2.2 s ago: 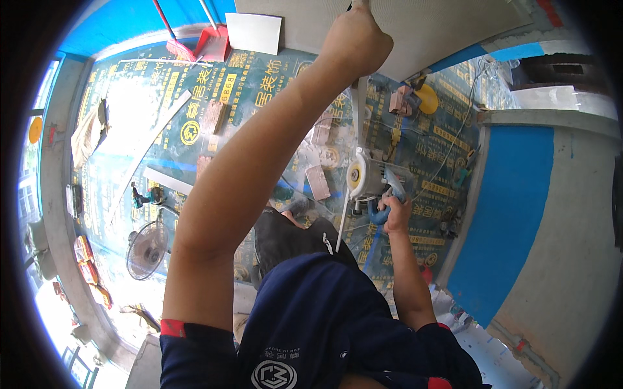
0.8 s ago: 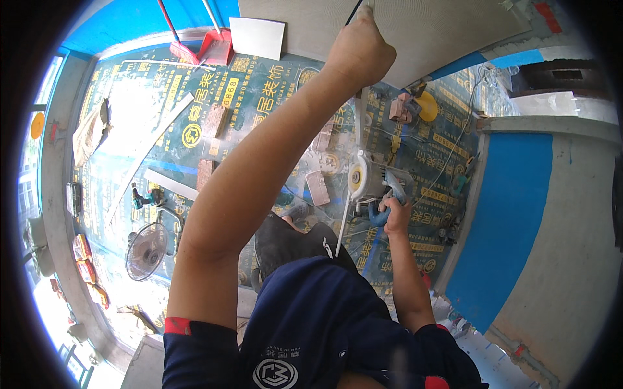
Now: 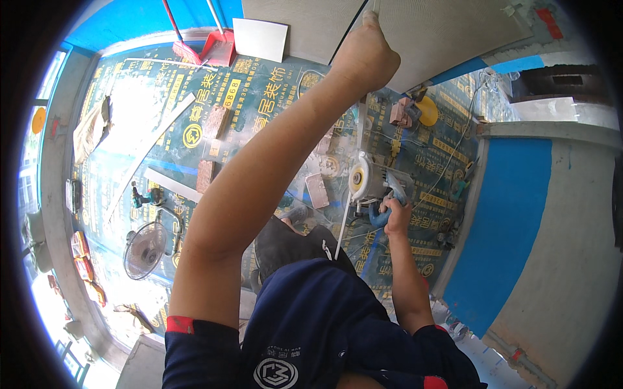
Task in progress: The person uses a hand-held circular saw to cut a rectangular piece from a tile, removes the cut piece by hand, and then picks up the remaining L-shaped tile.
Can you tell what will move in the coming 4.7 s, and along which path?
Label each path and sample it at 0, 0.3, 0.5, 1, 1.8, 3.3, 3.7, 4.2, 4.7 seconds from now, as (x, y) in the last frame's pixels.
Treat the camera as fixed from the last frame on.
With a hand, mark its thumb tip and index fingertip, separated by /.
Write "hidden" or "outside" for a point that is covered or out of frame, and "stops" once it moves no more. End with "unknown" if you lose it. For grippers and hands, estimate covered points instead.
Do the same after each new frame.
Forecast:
right hand: (388, 200)/(390, 197) (388, 200)/(390, 197) (389, 199)/(390, 197) (389, 198)/(391, 196) (390, 197)/(391, 194) (391, 192)/(393, 190) (391, 191)/(393, 190) (406, 205)/(406, 198) (398, 213)/(399, 207)

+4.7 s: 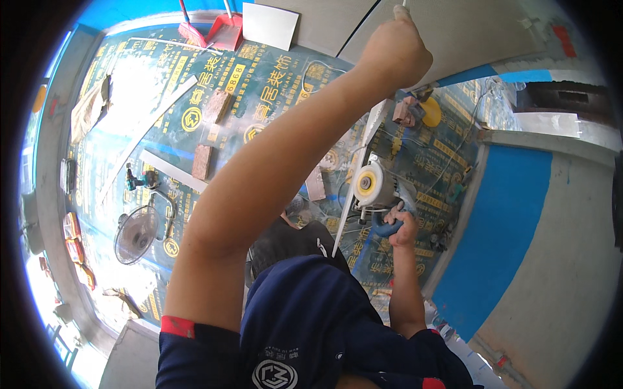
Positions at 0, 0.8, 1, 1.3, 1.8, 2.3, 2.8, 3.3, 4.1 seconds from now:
hand-held circular saw: (380, 193) (378, 190) (377, 188) (379, 185) (377, 180) (378, 176) (379, 174) (380, 173) (376, 183)
left hand: (409, 48)/(393, 10) (411, 52)/(395, 12) (408, 52)/(393, 14) (409, 53)/(395, 12) (411, 58)/(392, 26) stops
right hand: (399, 214)/(400, 207) (395, 208)/(394, 203) (394, 207)/(395, 203) (395, 203)/(395, 200) (396, 198)/(396, 195) (397, 193)/(398, 190) (397, 190)/(398, 186) (398, 189)/(399, 186) (395, 203)/(396, 199)

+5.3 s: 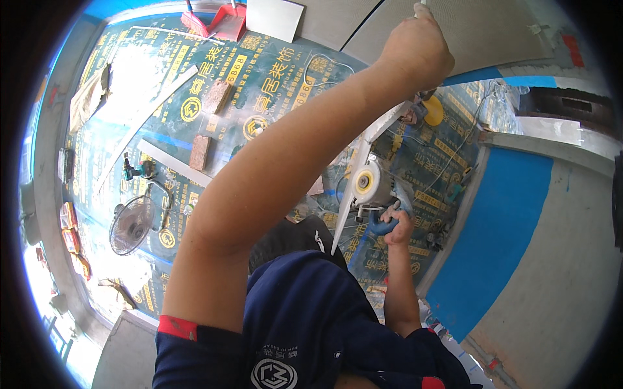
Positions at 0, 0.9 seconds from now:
right hand: (396, 212)/(397, 206) (412, 216)/(412, 207)

